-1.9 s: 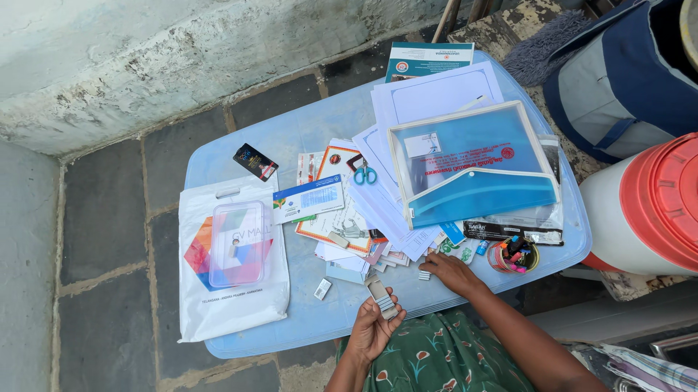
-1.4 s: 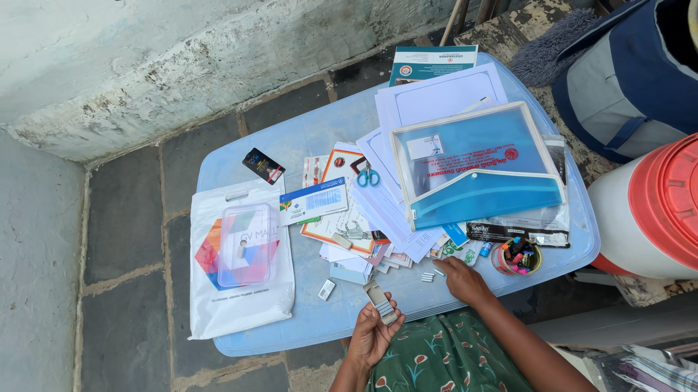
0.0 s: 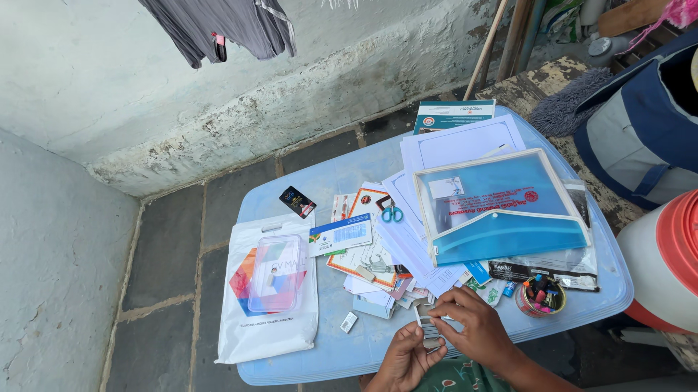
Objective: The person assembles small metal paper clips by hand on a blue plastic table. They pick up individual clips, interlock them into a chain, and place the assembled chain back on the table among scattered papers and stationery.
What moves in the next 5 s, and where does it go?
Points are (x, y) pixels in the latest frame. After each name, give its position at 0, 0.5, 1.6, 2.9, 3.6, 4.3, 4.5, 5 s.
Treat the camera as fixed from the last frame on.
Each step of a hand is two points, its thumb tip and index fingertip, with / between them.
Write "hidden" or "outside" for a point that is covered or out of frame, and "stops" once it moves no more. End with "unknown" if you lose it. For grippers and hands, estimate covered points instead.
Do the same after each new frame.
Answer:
small cardboard staple box tray: (428, 324) (433, 328) (434, 338) (439, 342) (406, 323) (406, 323) (404, 322) (427, 332)
metal staple strip: (426, 319) (432, 323) (434, 337) hidden hidden hidden hidden hidden
metal staple strip: hidden hidden hidden hidden hidden hidden (448, 301) (423, 319)
left hand: (420, 326)/(434, 325) (423, 326)/(439, 329) (424, 336)/(441, 336) (426, 343)/(449, 340) (394, 322)/(414, 312) (395, 322)/(415, 315) (395, 322)/(414, 314) (416, 330)/(435, 329)
right hand: (434, 323)/(434, 313) (442, 328)/(434, 318) (440, 359)/(434, 330) (443, 364)/(432, 335) (459, 314)/(449, 301) (452, 309)/(445, 300) (453, 306)/(446, 295) (436, 324)/(429, 312)

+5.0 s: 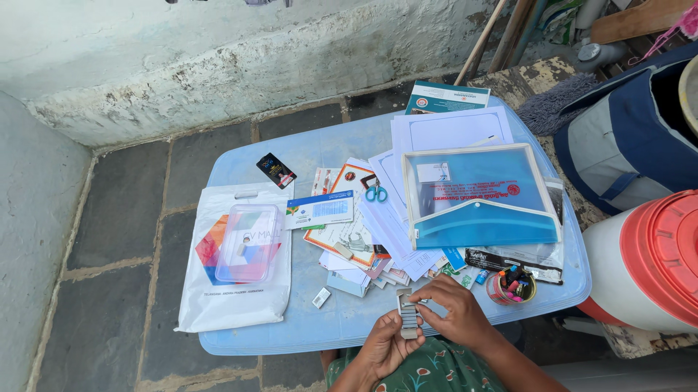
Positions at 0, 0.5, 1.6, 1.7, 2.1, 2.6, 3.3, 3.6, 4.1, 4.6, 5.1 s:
small cardboard staple box tray: (408, 316) (409, 319) (416, 327) (417, 327) (406, 325) (380, 321) (380, 317) (381, 314) (384, 313) (393, 309) (406, 311)
metal staple strip: (408, 304) (409, 313) (417, 321) (418, 321) hidden hidden hidden hidden hidden hidden hidden
metal staple strip: hidden hidden hidden hidden hidden hidden hidden hidden (421, 290) (417, 292) (403, 298)
left hand: (398, 313)/(415, 313) (399, 317)/(416, 316) (405, 325)/(422, 324) (405, 325)/(423, 325) (395, 322)/(415, 315) (370, 324)/(388, 310) (369, 318)/(388, 307) (371, 316)/(390, 305) (373, 313)/(391, 304) (383, 309)/(401, 304) (396, 304)/(406, 297)
right hand: (421, 310)/(415, 297) (421, 316)/(418, 306) (429, 330)/(419, 318) (430, 330)/(419, 317) (438, 301)/(427, 292) (432, 300)/(428, 290) (426, 299)/(412, 294) (429, 301)/(414, 296) (420, 301)/(414, 287) (422, 296)/(412, 284) (407, 301)/(405, 291)

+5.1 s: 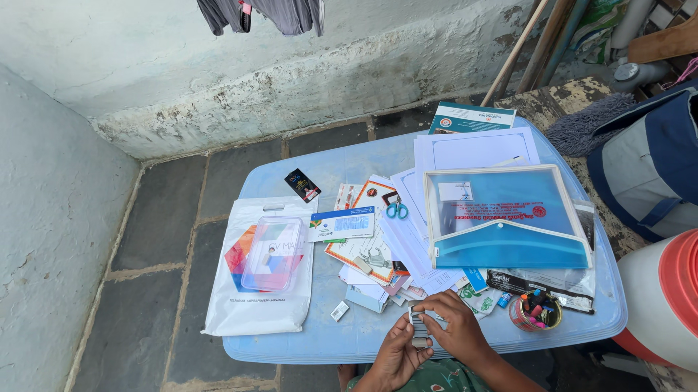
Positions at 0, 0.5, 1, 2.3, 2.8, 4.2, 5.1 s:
small cardboard staple box tray: (420, 330) (419, 335) (417, 335) (405, 322) (408, 320) (381, 309) (342, 312)
metal staple strip: hidden hidden hidden (438, 313) hidden (377, 293) (331, 301)
left hand: (410, 322)/(421, 315) (410, 329)/(422, 320) (408, 328)/(418, 320) (396, 320)/(409, 316) (399, 319)/(412, 314) (372, 300)/(387, 294) (333, 302)/(352, 303)
right hand: (421, 319)/(419, 308) (421, 326)/(419, 317) (420, 326)/(416, 317) (446, 315)/(441, 307) (445, 318)/(433, 313) (388, 301)/(372, 288) (341, 312)/(321, 291)

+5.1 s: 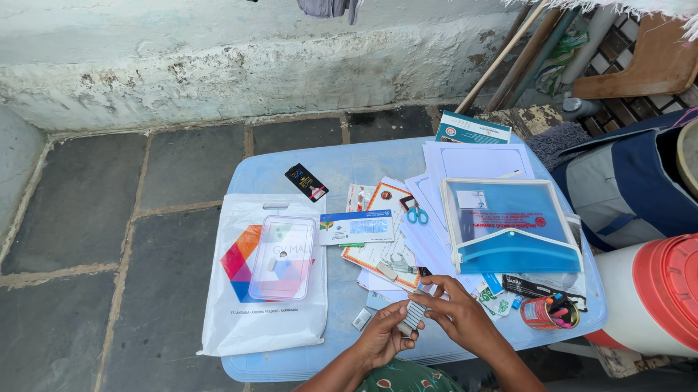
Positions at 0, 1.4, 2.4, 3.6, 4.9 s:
metal staple strip: hidden hidden (470, 310) (428, 301) (432, 304)
left hand: (404, 306)/(419, 305) (414, 309)/(430, 307) (415, 303)/(429, 299) (416, 305)/(429, 303) (420, 309)/(432, 307)
right hand: (428, 316)/(408, 295) (474, 303)/(468, 291) (470, 314)/(471, 306) (435, 307)/(436, 296) (440, 310)/(437, 298)

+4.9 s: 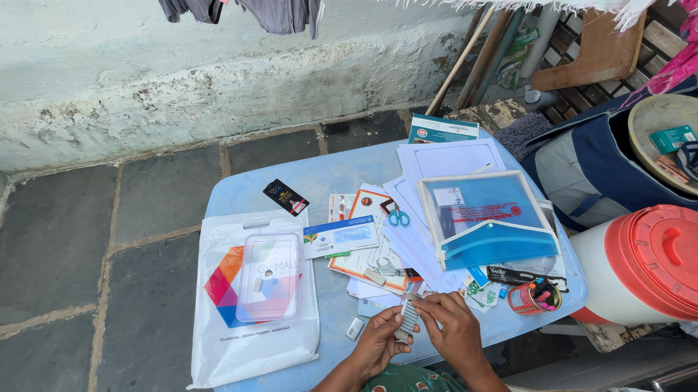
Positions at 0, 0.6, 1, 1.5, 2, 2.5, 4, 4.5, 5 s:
small cardboard staple box tray: (407, 320) (415, 328) (418, 328) (418, 323) (419, 320) (420, 312) (433, 319) (409, 313) (408, 321)
small white and blue staple box sleeve: (356, 328) (356, 328) (356, 328) (356, 328) (356, 328) (356, 328) (367, 318) (391, 311) (392, 319)
left hand: (401, 314)/(413, 310) (407, 321)/(422, 319) (409, 321)/(423, 318) (409, 317)/(421, 311) (411, 320)/(419, 312) (414, 325)/(416, 310) (361, 324)/(363, 304) (385, 323)/(391, 297) (384, 333)/(392, 308)
right hand: (420, 313)/(415, 300) (430, 320)/(422, 303) (434, 319)/(427, 309) (419, 358)/(424, 296) (421, 341)/(423, 298) (421, 329)/(425, 296) (448, 320)/(442, 315) (424, 313)/(418, 303) (418, 319)/(412, 309)

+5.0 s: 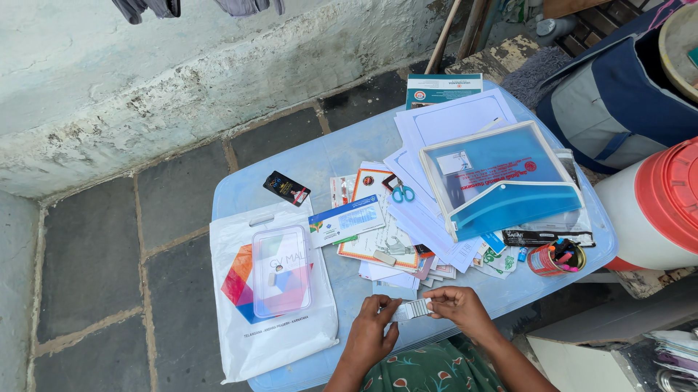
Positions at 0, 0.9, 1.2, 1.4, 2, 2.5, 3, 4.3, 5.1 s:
small white and blue staple box sleeve: (400, 313) (408, 314) (407, 314) (412, 311) (466, 316) (532, 336) (531, 337) (399, 334) (610, 274)
left hand: (393, 327)/(399, 301) (406, 325)/(414, 301) (411, 327)/(413, 297) (412, 325)/(413, 294) (455, 327)/(471, 304) (505, 332)/(534, 319) (509, 337)/(536, 322) (402, 358)/(387, 313) (466, 330)/(463, 294)
right hand: (430, 305)/(424, 295) (435, 302)/(429, 294) (420, 305)/(415, 297) (424, 305)/(420, 295) (475, 315)/(472, 309) (558, 346)/(555, 335) (535, 349)/(539, 332) (409, 356)/(398, 316) (627, 281)/(603, 271)

